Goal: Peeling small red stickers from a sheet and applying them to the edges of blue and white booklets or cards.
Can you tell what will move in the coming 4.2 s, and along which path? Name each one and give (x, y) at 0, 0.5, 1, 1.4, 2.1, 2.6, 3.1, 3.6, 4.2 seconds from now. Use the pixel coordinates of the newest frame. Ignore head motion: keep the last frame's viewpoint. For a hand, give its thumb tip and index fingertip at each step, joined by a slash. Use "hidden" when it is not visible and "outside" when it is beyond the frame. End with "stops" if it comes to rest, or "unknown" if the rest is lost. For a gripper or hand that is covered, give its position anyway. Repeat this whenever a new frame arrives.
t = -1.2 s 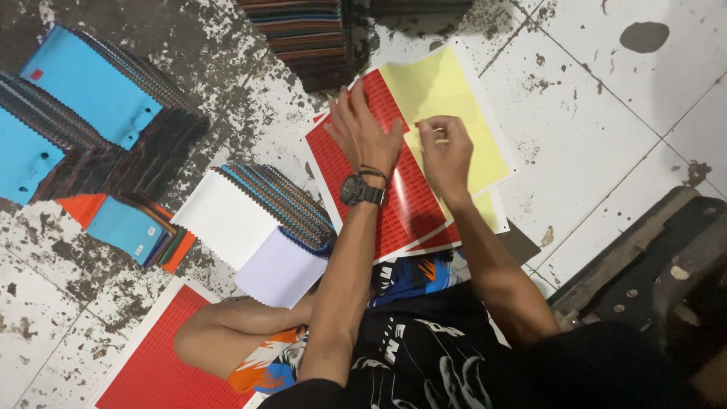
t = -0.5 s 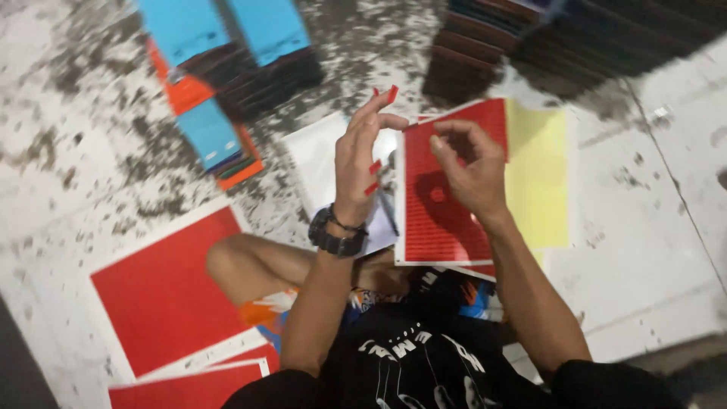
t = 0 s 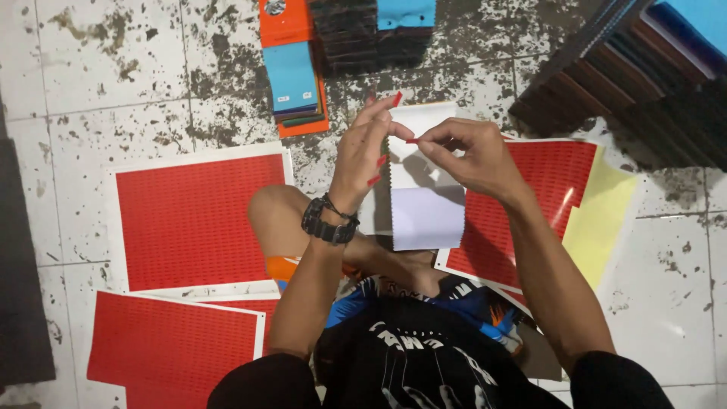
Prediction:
small red sticker: (411, 141) (394, 115) (392, 111) (395, 116) hidden hidden hidden hidden hidden
small red sticker: (396, 100) hidden hidden hidden (390, 121) (394, 124) (394, 116) hidden hidden
left hand: (384, 114)/(413, 133) (365, 138)/(373, 125) (370, 137)/(391, 122) (367, 133)/(385, 109) (374, 133)/(380, 92) (378, 136)/(385, 93) (356, 126)/(379, 120) (377, 117)/(396, 113) (356, 124)/(357, 98)
right hand: (422, 147)/(420, 143) (404, 119)/(403, 119) (404, 129)/(404, 129) (415, 111)/(409, 109) (401, 132)/(399, 130) (407, 128)/(403, 128) (405, 121)/(404, 122) (412, 106)/(417, 91) (408, 128)/(411, 124)

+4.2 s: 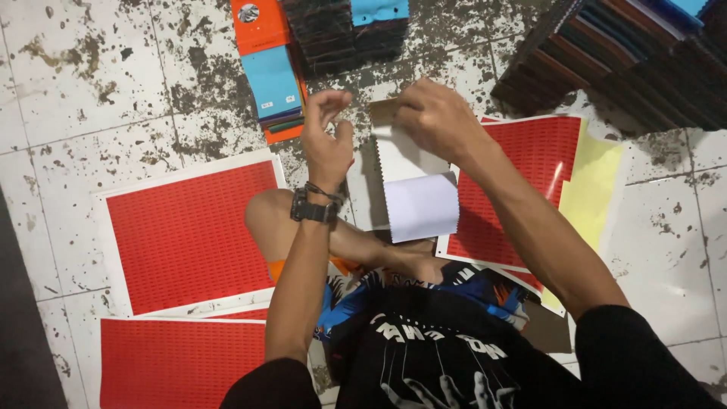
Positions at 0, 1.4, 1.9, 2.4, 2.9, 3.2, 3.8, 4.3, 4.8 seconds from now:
small red sticker: hidden hidden hidden (363, 116) (382, 118) (381, 118) (380, 111) (380, 104) hidden
left hand: (343, 120)/(342, 95) (358, 122)/(376, 121) (350, 128)/(371, 113) (353, 119)/(349, 92) (375, 119)/(370, 92) (371, 121)/(369, 90) (347, 137)/(365, 121) (359, 129)/(377, 115) (353, 125)/(363, 106)
right hand: (395, 120)/(397, 115) (393, 119)/(396, 121) (401, 107)/(400, 104) (410, 160)/(407, 145) (397, 128)/(395, 130) (396, 128)/(393, 126) (393, 113)/(394, 114) (394, 117)/(396, 115) (393, 111)/(397, 107)

